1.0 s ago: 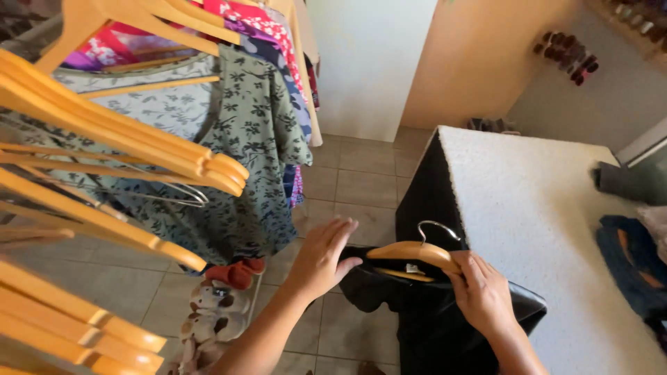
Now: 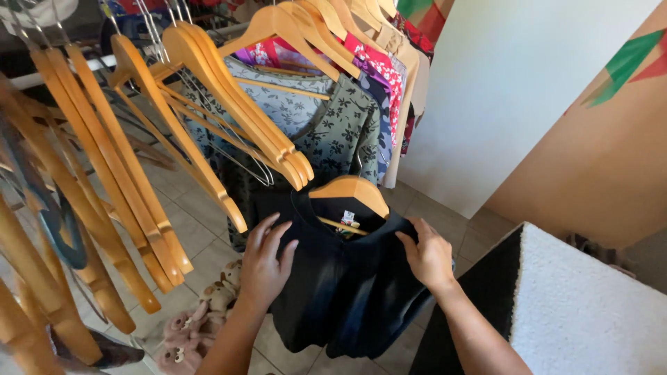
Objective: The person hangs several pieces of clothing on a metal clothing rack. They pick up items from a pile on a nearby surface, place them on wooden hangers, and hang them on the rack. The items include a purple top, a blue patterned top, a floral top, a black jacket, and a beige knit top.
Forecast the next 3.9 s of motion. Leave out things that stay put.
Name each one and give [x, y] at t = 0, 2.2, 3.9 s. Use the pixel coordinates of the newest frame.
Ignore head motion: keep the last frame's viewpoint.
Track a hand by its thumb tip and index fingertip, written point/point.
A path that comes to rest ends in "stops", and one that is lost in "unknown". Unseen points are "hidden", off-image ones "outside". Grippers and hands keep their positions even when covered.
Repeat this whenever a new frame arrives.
black jacket: [339, 276] [286, 160] [286, 160]
wooden hanger: [349, 194] [290, 44] [290, 44]
right hand: [399, 231]/[407, 219] [295, 80]/[296, 70] [375, 317]/[367, 312]

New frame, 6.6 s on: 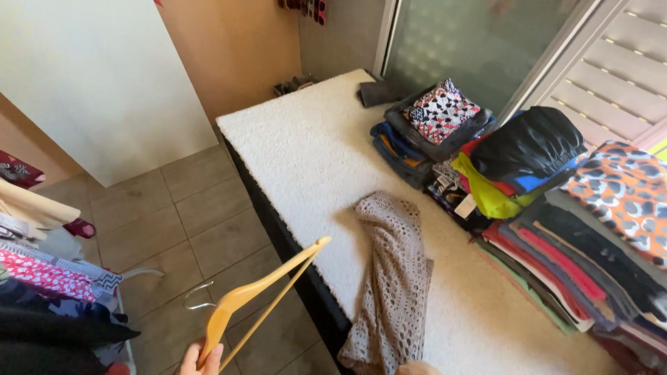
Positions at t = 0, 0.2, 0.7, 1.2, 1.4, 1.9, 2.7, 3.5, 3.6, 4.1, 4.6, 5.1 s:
wooden hanger: [238, 308] [244, 310] [200, 342] [169, 372] [153, 362] outside outside outside outside outside [115, 351] [161, 325]
beige knit top: [392, 286] [396, 300] [396, 276] [366, 261] [313, 291] outside outside [204, 374] outside outside outside outside
left hand: [218, 347]/[213, 342] [223, 348]/[219, 348] [197, 372]/[190, 372] outside outside/[175, 363] outside outside outside outside outside outside/[137, 371] [190, 348]/[191, 356]
right hand: [398, 357]/[393, 358] [403, 343]/[392, 335] [418, 282]/[426, 275] [363, 262]/[368, 258] [311, 289]/[312, 274] outside [252, 307]/[226, 295] [190, 279]/[175, 286] [190, 279]/[175, 289] [208, 281]/[166, 291] [215, 270]/[193, 280] [227, 284]/[224, 299]

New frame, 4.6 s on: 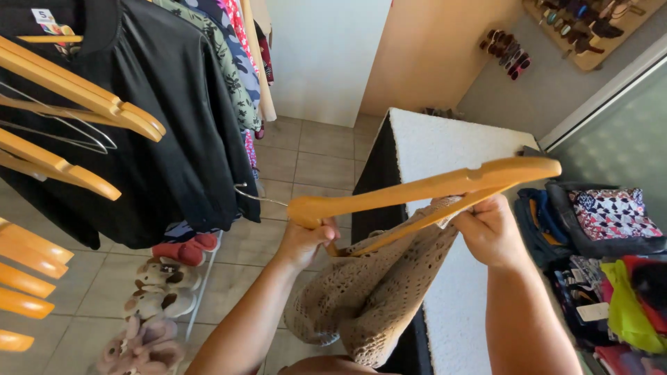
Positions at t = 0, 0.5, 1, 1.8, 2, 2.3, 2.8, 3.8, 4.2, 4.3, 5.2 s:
wooden hanger: [339, 214] [362, 219] [354, 213] [356, 253] [363, 270] [377, 255] [418, 226] [394, 214] [360, 197] [345, 176] [333, 223]
beige knit top: [370, 292] [392, 295] [418, 286] [394, 285] [394, 293] [388, 302] [375, 298] [348, 287] [334, 280] [334, 272] [322, 267]
left hand: [332, 233]/[334, 236] [374, 246]/[364, 252] [368, 246]/[370, 255] [348, 276]/[351, 263] [328, 286]/[341, 235] [326, 286]/[334, 273] [319, 266]/[322, 266] [335, 223]/[327, 214] [319, 214]/[307, 203] [306, 204]/[295, 192] [289, 223]/[291, 216]
right hand: [445, 205]/[434, 201] [457, 217]/[453, 225] [507, 225]/[495, 210] [450, 229]/[444, 233] [464, 216]/[453, 226] [494, 206]/[483, 221] [516, 217]/[500, 237] [454, 242]/[437, 251] [408, 254]/[416, 234] [404, 256]/[415, 232] [429, 235]/[431, 229]

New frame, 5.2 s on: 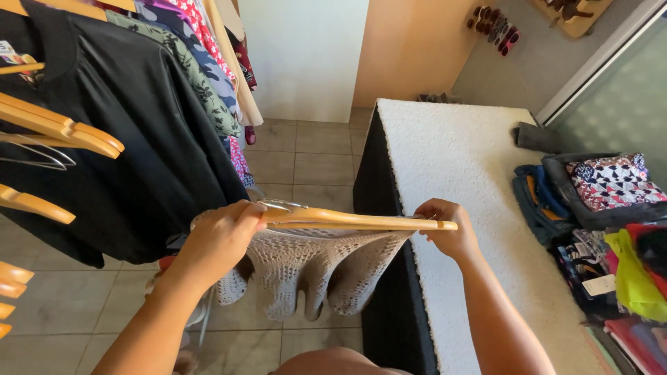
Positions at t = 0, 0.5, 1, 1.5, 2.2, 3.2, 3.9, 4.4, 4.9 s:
wooden hanger: [311, 218] [292, 199] [296, 203] [289, 220] [287, 224] [280, 227] [260, 221] [267, 216] [283, 211]
beige knit top: [307, 262] [312, 267] [308, 276] [300, 277] [290, 271] [277, 277] [263, 274] [264, 266] [283, 268]
left hand: [266, 222]/[267, 215] [250, 224]/[256, 196] [264, 221]/[263, 191] [277, 218]/[275, 199] [273, 226]/[275, 207] [264, 219]/[266, 216] [247, 210]/[249, 205] [255, 213]/[258, 196] [274, 206]/[275, 191]
right hand: [417, 221]/[418, 214] [474, 186]/[420, 190] [436, 203]/[430, 216] [409, 220]/[400, 233] [382, 220]/[374, 210] [361, 235]/[363, 216] [371, 215]/[368, 213] [386, 195]/[382, 196] [319, 212]/[320, 201]

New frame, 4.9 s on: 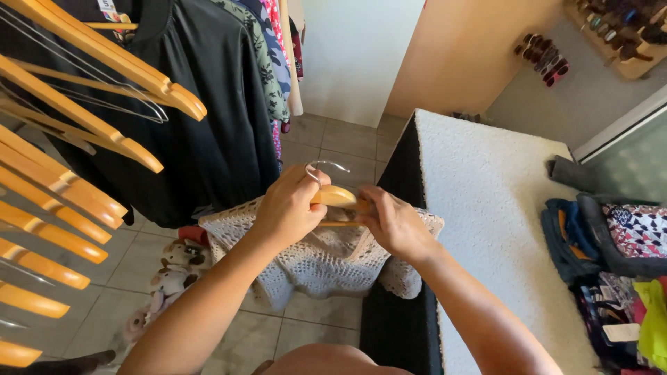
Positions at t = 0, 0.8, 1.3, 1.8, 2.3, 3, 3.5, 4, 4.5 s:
wooden hanger: [328, 201] [401, 153] [414, 148] [412, 126] [383, 91] [370, 99] [370, 102] [399, 95] [401, 92]
beige knit top: [321, 255] [346, 233] [344, 222] [343, 213] [345, 191] [339, 196] [344, 202] [357, 203] [358, 199]
left hand: [320, 194]/[325, 181] [289, 174]/[270, 159] [306, 165]/[269, 142] [327, 139]/[304, 103] [303, 102]/[298, 95] [320, 102]/[328, 96] [323, 102]/[328, 100] [315, 111]/[308, 96] [283, 102]/[288, 104]
right hand: [363, 207]/[366, 197] [424, 172]/[432, 150] [421, 162]/[437, 158] [425, 137]/[441, 136] [440, 152]/[446, 136] [433, 149]/[434, 129] [454, 154]/[453, 122] [440, 135]/[444, 121] [448, 128]/[456, 118]

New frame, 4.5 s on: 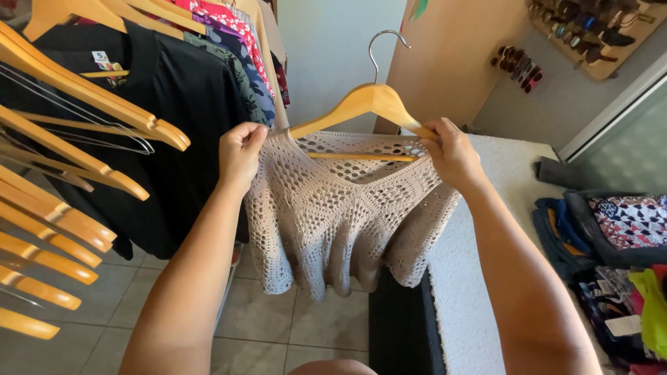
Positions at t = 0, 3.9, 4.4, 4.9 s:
wooden hanger: [371, 110] [73, 23] stops
beige knit top: [344, 214] [153, 156] stops
wooden hanger with white sticker: hidden [63, 60] [112, 89] [272, 185]
right hand: [421, 140]/[427, 129] [97, 52]/[98, 65] [157, 85]/[173, 107] [311, 193]/[310, 206]

